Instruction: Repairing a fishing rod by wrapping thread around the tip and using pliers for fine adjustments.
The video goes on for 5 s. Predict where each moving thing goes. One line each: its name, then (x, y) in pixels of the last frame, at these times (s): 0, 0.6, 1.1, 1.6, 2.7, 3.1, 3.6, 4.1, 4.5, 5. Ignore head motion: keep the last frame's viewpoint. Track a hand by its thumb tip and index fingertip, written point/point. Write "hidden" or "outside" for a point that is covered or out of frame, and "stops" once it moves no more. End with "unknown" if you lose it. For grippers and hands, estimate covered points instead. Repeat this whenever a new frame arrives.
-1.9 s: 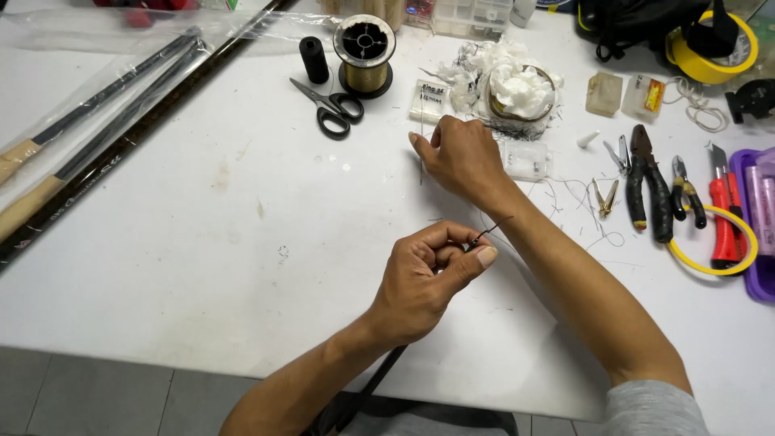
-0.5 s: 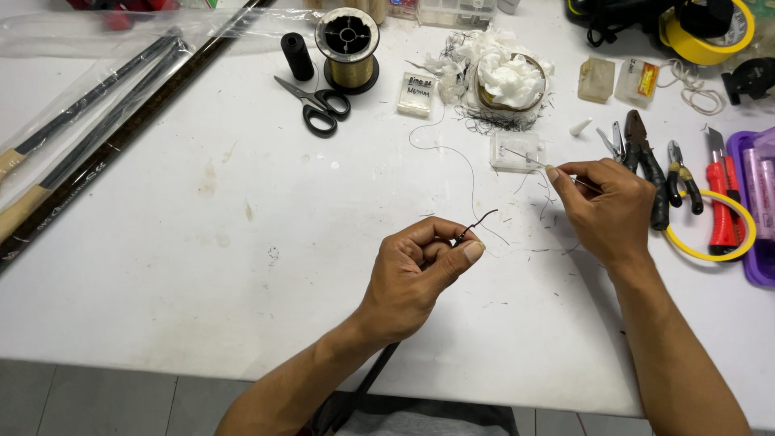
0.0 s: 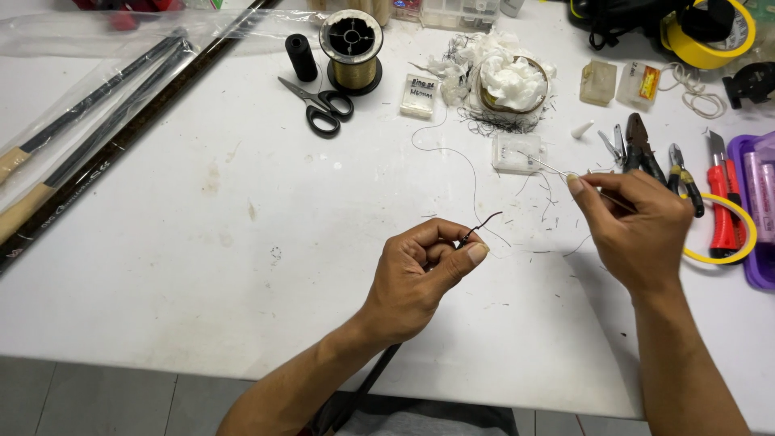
long metal needle: (569, 179) (540, 277) (537, 276) (535, 273) (549, 275) (567, 188) (549, 175) (551, 175) (579, 191) (542, 282)
right hand: (577, 180)/(582, 183) (558, 281)/(574, 278) (554, 279)/(571, 274) (550, 276)/(565, 273) (566, 277)/(583, 274) (572, 190)/(577, 193) (553, 177)/(557, 180) (554, 176)/(559, 180) (589, 194)/(595, 197) (557, 287)/(572, 281)

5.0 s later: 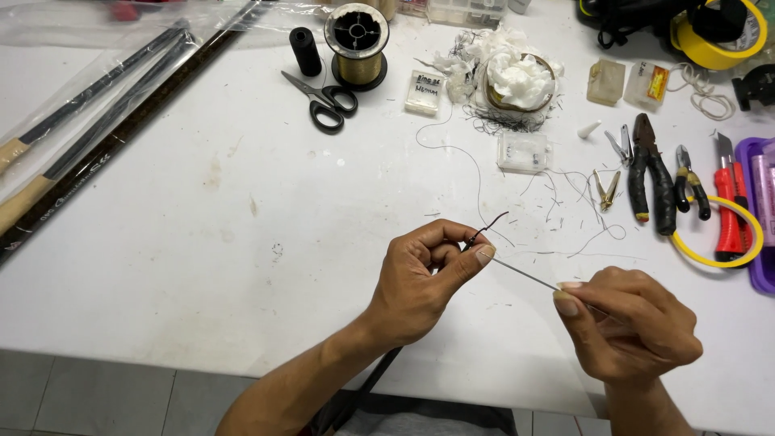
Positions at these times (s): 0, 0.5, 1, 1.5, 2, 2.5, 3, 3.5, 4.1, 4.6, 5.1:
long metal needle: (547, 285) (538, 275) (549, 279) (553, 280) (553, 280) (555, 279) (555, 279) (574, 255) (437, 131) (412, 155) (418, 149)
left hand: (489, 250)/(485, 252) (488, 252)/(488, 250) (487, 250)/(485, 252) (487, 249)/(484, 251) (489, 250)/(486, 244) (485, 258)/(481, 231) (485, 258)/(481, 231) (481, 257)/(478, 231) (481, 271)/(483, 236) (481, 274)/(480, 234) (477, 252)/(480, 240)
right hand: (562, 290)/(578, 284) (551, 277)/(565, 275) (563, 281)/(578, 277) (567, 283)/(581, 279) (567, 283)/(581, 279) (567, 281)/(582, 280) (569, 282)/(584, 280) (590, 262)/(604, 260) (434, 152)/(446, 161) (412, 132)/(429, 149) (620, 151)/(628, 168)

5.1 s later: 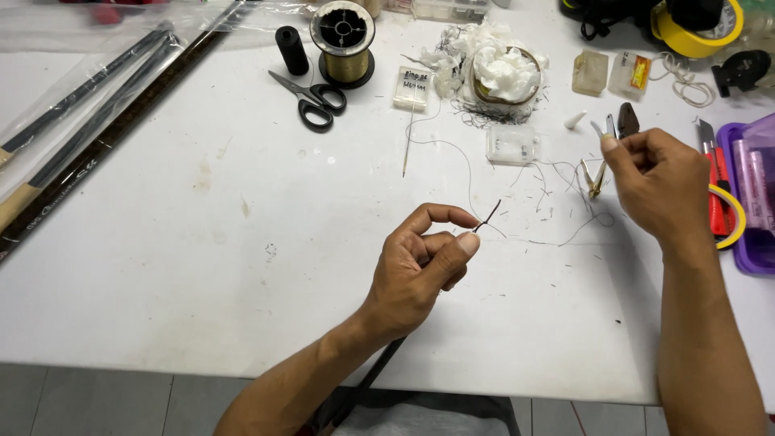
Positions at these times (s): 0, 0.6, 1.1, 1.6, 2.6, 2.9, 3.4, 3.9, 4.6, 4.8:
black telescopic fishing rod: (391, 350) (403, 339) (404, 338) (403, 340) (404, 340) (411, 339) (411, 347) stops
gold nail clipper: (593, 183) (611, 172) (646, 152) (651, 155) (575, 226) (556, 252) (535, 280) stops
left hand: (471, 242)/(473, 230) (476, 250)/(474, 227) (471, 238)/(474, 230) (483, 252)/(476, 231) (491, 253)/(495, 253) (497, 264)/(505, 263) (501, 281)/(503, 280) (502, 284)/(501, 285) stops
right hand: (608, 140)/(616, 157) (609, 175)/(611, 177) (633, 163)/(640, 174) (637, 162)/(643, 177) (569, 244)/(614, 201) (552, 282)/(598, 243) (532, 308)/(579, 286) stops

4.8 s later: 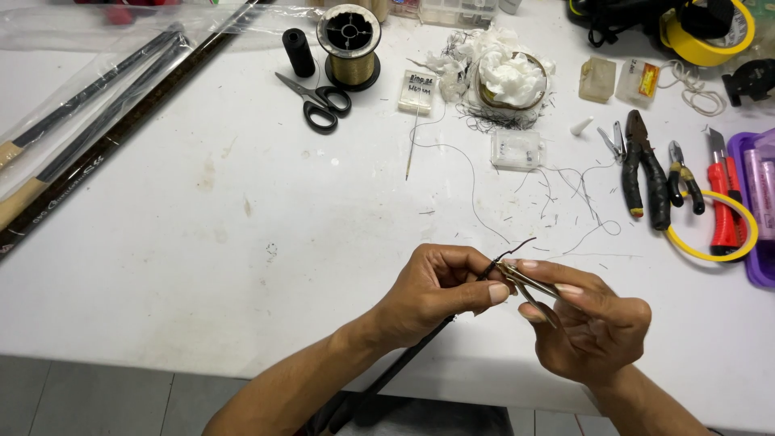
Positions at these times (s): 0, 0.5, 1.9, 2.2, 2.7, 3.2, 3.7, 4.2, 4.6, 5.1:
black telescopic fishing rod: (411, 352) (410, 353) (400, 354) (402, 353) (408, 351) (419, 346) (425, 347) (458, 324) (477, 314) (432, 350)
gold nail clipper: (532, 285) (574, 249) (605, 210) stops
left hand: (503, 293)/(499, 293) (504, 291)/(503, 296) (497, 265)/(499, 268) (491, 264)/(493, 247) (490, 263)/(487, 263) (473, 261)/(477, 232) (462, 225)/(486, 245) (477, 242)/(498, 269) (511, 288)/(513, 298) (509, 273)/(513, 273)
right hand: (533, 314)/(578, 297) (570, 277)/(623, 255) (514, 279)/(507, 289) (526, 276)/(519, 276) (524, 280)/(515, 279) (499, 288)/(488, 288) (504, 252)/(498, 241) (602, 182)/(589, 183) (653, 162)/(638, 163) (565, 209)/(552, 203)

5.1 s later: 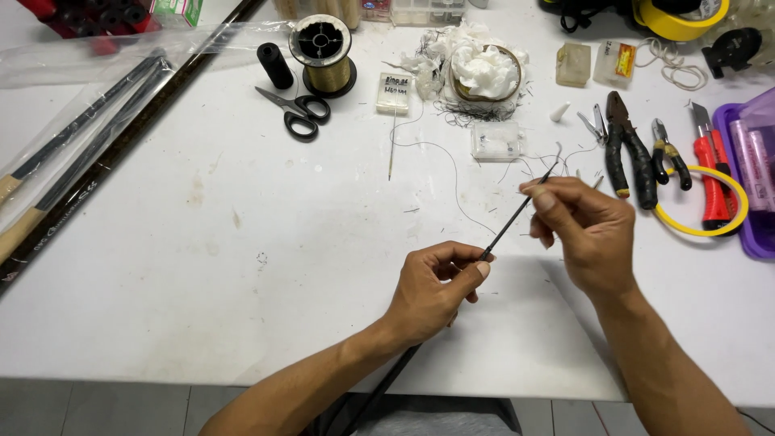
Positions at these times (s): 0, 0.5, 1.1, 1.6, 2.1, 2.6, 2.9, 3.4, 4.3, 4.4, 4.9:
black telescopic fishing rod: (418, 345) (405, 352) (407, 352) (403, 355) (403, 356) (395, 360) (392, 364) (395, 351) stops
left hand: (488, 264)/(493, 263) (481, 260)/(484, 234) (483, 262)/(489, 236) (483, 263)/(483, 251) (485, 264)/(483, 253) (480, 262)/(479, 252) (477, 265)/(478, 254) (473, 261)/(468, 235) (475, 262)/(480, 243) stops
right hand: (538, 196)/(527, 191) (499, 236)/(489, 229) (523, 215)/(514, 208) (511, 223)/(502, 216) (505, 235)/(494, 229) (517, 241)/(506, 243) (516, 246)/(516, 249) (518, 262)/(519, 267) stops

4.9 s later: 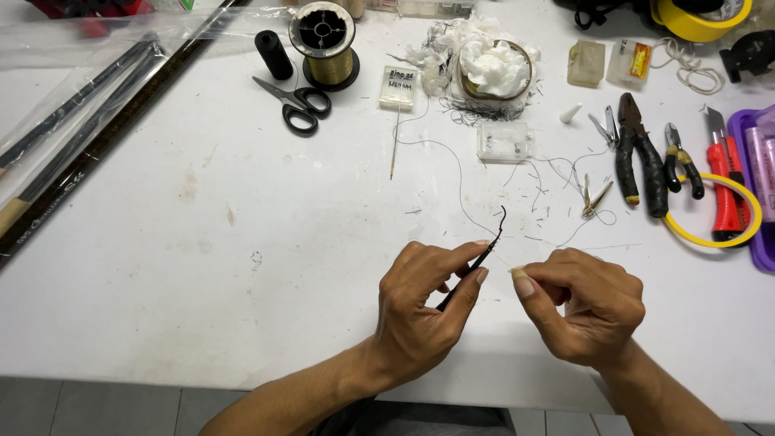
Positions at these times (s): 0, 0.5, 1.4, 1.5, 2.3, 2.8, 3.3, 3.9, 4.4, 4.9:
left hand: (480, 271)/(486, 250) (480, 271)/(485, 245) (485, 287)/(490, 258) (486, 290)/(492, 261) (488, 293)/(492, 263) (492, 299)/(497, 267) (493, 294)/(499, 264) (493, 293)/(496, 263) (492, 293)/(498, 263) (484, 286)/(490, 257)
right hand: (520, 271)/(523, 277) (524, 271)/(525, 273) (529, 269)/(527, 272) (523, 270)/(522, 274) (491, 294)/(494, 297) (490, 302)/(495, 301) (529, 297)/(520, 278) (531, 289)/(519, 276) (548, 290)/(537, 278) (541, 272)/(538, 261)

